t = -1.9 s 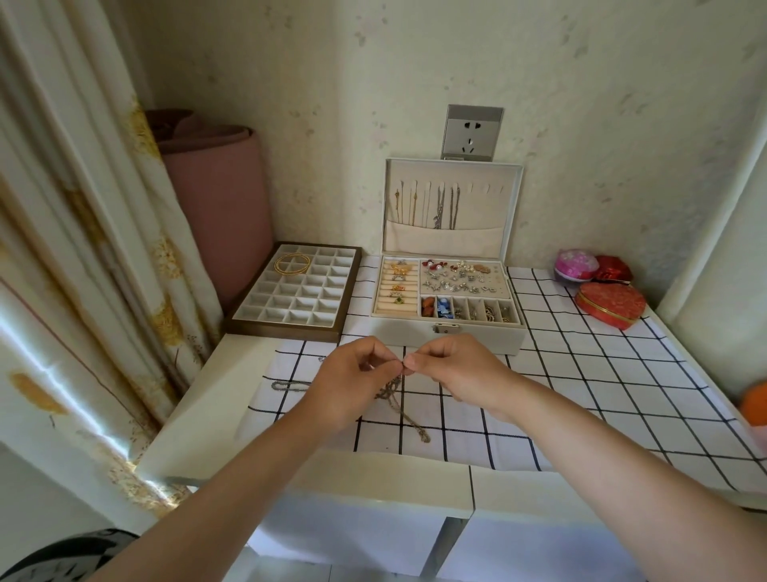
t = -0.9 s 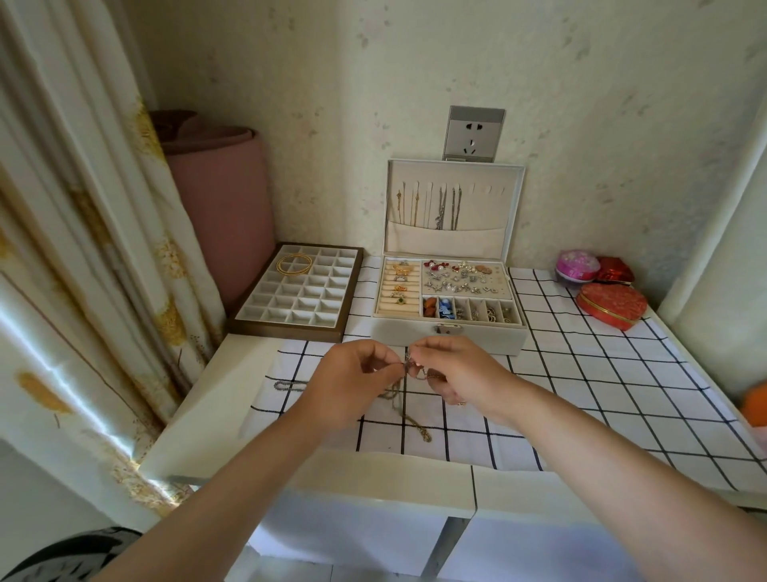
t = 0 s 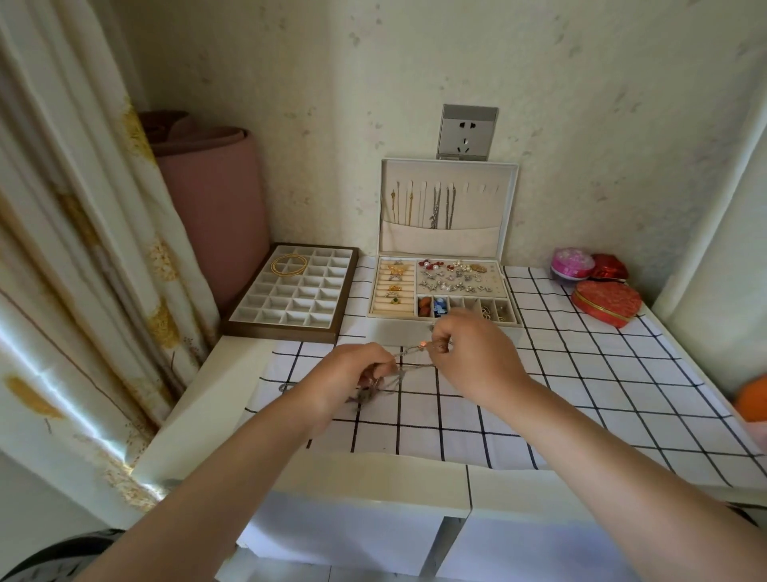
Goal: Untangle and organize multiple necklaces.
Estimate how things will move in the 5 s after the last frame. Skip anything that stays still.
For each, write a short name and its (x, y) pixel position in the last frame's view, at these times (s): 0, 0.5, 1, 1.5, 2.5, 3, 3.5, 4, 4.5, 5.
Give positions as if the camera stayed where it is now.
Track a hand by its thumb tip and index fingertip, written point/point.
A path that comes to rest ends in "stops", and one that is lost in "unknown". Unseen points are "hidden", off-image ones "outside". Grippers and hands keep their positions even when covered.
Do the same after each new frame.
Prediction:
tangled bunch of chain necklaces: (386, 374) (395, 368) (439, 358) (455, 365) (452, 395) (452, 392) (449, 392) (433, 396) (464, 392) (442, 385)
left hand: (389, 381)/(375, 383) (395, 322)/(410, 341) (387, 309)/(385, 325) (419, 302)/(425, 324) (400, 354)/(403, 362) (463, 396)/(469, 382) (421, 385)/(433, 388) (390, 389)/(400, 372) (467, 397)/(470, 393) (435, 415)/(437, 416)
right hand: (435, 346)/(438, 355) (434, 307)/(440, 340) (479, 331)/(491, 336) (492, 291)/(481, 314) (483, 351)/(484, 366) (487, 374)/(479, 372) (498, 365)/(496, 368) (526, 369)/(526, 377) (488, 380)/(481, 376) (495, 345)/(494, 356)

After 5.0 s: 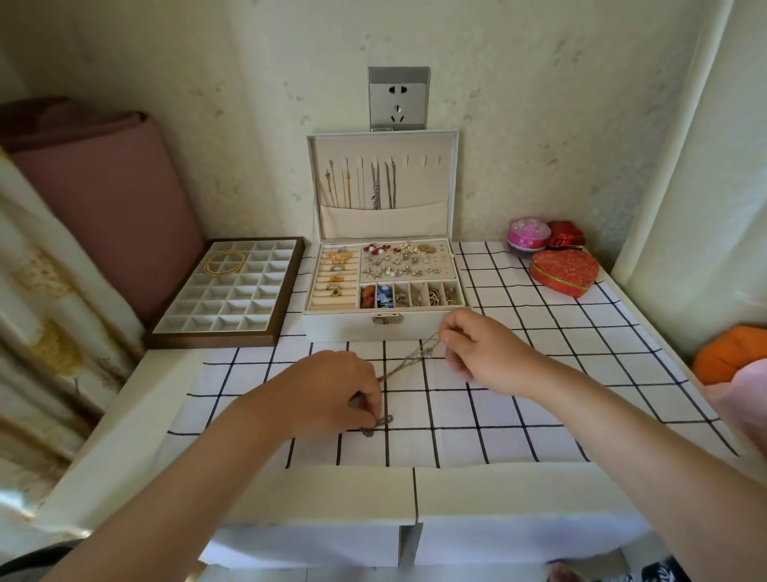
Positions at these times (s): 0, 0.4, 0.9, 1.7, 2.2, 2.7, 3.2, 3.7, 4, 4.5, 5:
tangled bunch of chain necklaces: (386, 382) (360, 389) (381, 387) (351, 356) (355, 363) (356, 367) (393, 369) (465, 373) (458, 375) (386, 388) (378, 390)
left hand: (379, 416)/(381, 417) (320, 411)/(318, 416) (380, 384)/(376, 375) (342, 329)/(351, 345) (348, 333)/(350, 348) (357, 335)/(358, 352) (382, 369)/(373, 368) (419, 376)/(419, 375) (403, 388)/(417, 383) (358, 368)/(372, 365) (341, 392)/(343, 392)
right hand: (442, 333)/(440, 345) (453, 337)/(463, 351) (424, 357)/(425, 360) (426, 315)/(422, 327) (440, 372)/(442, 386) (374, 382)/(393, 375) (433, 365)/(452, 372) (521, 359)/(564, 369) (500, 356)/(499, 347) (420, 365)/(412, 362) (413, 354)/(418, 361)

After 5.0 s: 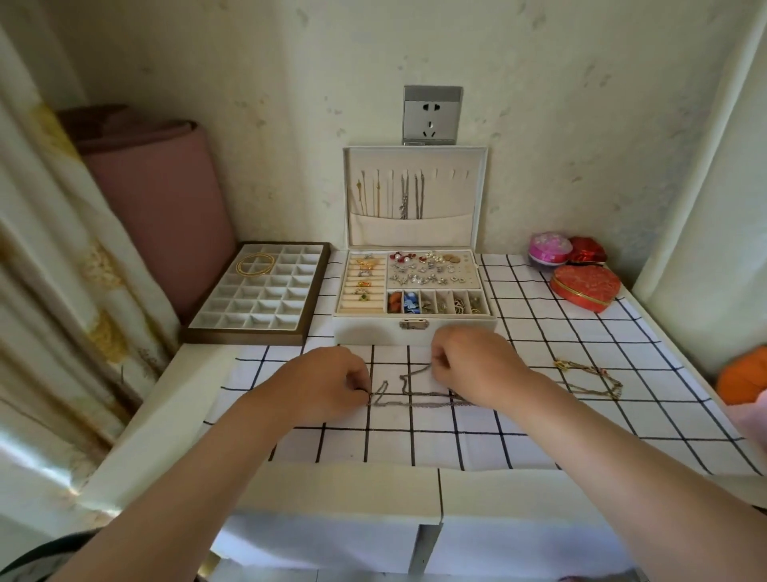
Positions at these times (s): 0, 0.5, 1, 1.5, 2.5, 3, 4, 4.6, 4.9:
tangled bunch of chain necklaces: (404, 392) (421, 395) (441, 389) (441, 389) (454, 358) (452, 360) (451, 359) (450, 357) (456, 360)
left hand: (368, 392)/(370, 393) (402, 401)/(405, 397) (383, 432)/(376, 430) (439, 394)/(426, 382) (444, 346)/(456, 352) (445, 353)/(451, 347) (438, 337)/(452, 348) (428, 340)/(438, 366) (441, 334)/(435, 362)
right hand: (438, 360)/(443, 367) (433, 368)/(436, 368) (471, 331)/(473, 333) (449, 379)/(432, 370) (467, 330)/(460, 335) (457, 356)/(459, 349) (457, 330)/(457, 344) (474, 317)/(462, 336) (478, 311)/(485, 335)

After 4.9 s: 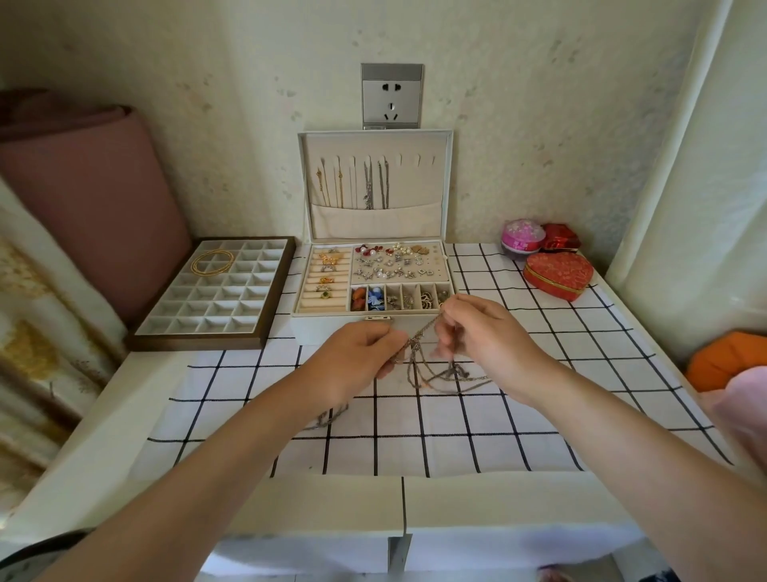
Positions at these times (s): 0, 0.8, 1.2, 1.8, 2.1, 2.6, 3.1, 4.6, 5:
tangled bunch of chain necklaces: (419, 360) (414, 365) (416, 365) (415, 365) (412, 366) (406, 376) (412, 369) (418, 364) (409, 397)
left hand: (404, 332)/(398, 363) (400, 339)/(413, 346) (406, 343)/(417, 340) (411, 348)/(411, 337) (408, 340)/(412, 343) (402, 352)/(403, 362) (398, 341)/(399, 355) (404, 345)/(412, 346) (394, 386)/(405, 383)
right hand: (443, 307)/(449, 333) (433, 331)/(424, 349) (414, 346)/(409, 343) (420, 336)/(413, 338) (414, 336)/(406, 345) (406, 361)/(407, 369) (417, 346)/(421, 370) (432, 323)/(447, 353) (447, 408)/(443, 433)

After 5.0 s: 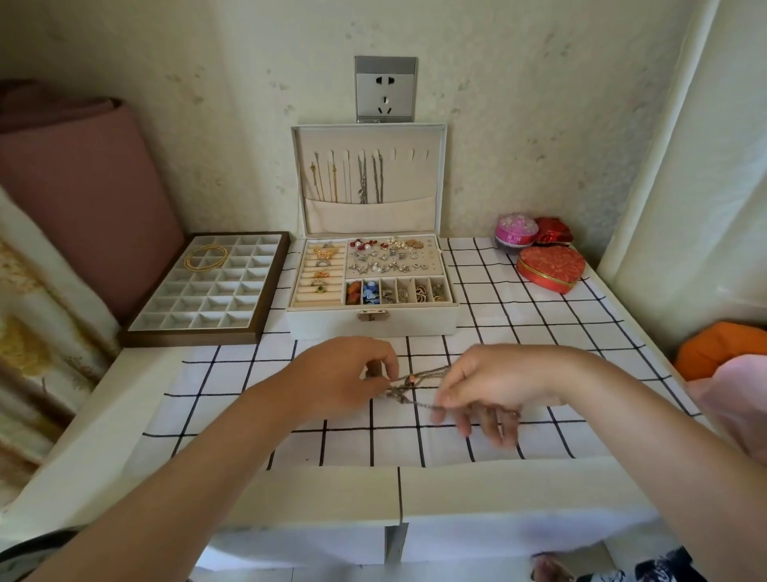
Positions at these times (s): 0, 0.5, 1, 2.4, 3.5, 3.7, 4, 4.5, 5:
tangled bunch of chain necklaces: (405, 389) (410, 415) (410, 411) (421, 391) (415, 391) (411, 387) (407, 380) (409, 362) (423, 367)
left hand: (390, 378)/(400, 376) (380, 406)/(398, 385) (397, 364)/(398, 367) (409, 370)/(414, 369) (409, 369)/(416, 374) (399, 360)/(401, 365) (396, 342)/(402, 357) (386, 331)/(397, 336) (404, 355)/(413, 352)
right hand: (442, 399)/(439, 423) (467, 429)/(441, 440) (450, 364)/(451, 371) (425, 365)/(423, 372) (425, 378)/(416, 380) (426, 377)/(417, 377) (405, 377)/(406, 367) (405, 345)/(410, 356) (422, 328)/(432, 354)

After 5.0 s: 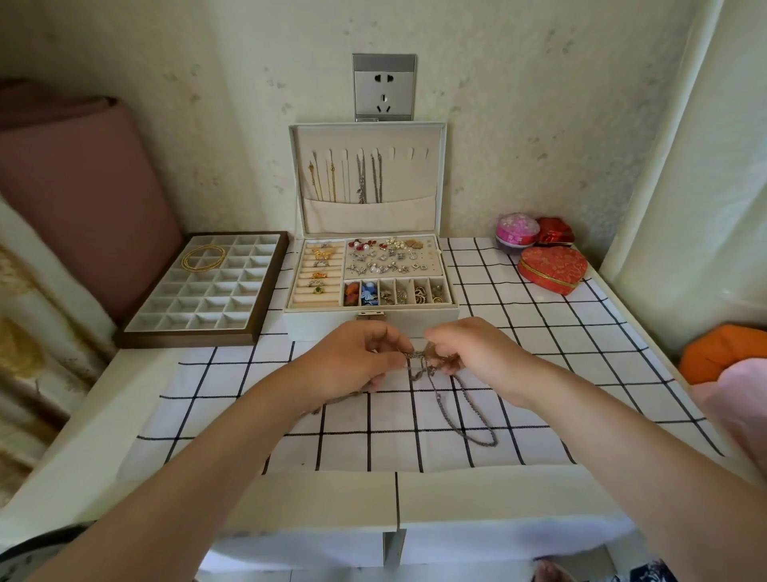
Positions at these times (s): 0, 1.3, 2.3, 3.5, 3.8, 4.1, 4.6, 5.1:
tangled bunch of chain necklaces: (422, 370) (411, 336) (403, 357) (334, 388) (332, 388) (337, 388) (358, 385) (336, 363)
left hand: (402, 358)/(411, 354) (353, 290)/(343, 302) (318, 251)/(359, 250) (203, 348)/(211, 355) (205, 364)/(205, 363) (324, 368)/(336, 362) (339, 374)/(343, 376) (297, 323)/(302, 337)
right hand: (421, 330)/(431, 357) (447, 329)/(446, 328) (434, 343)/(455, 359) (423, 386)/(427, 375) (396, 378)/(413, 379) (389, 359)/(404, 375) (382, 358)/(394, 378) (380, 316)/(386, 341)

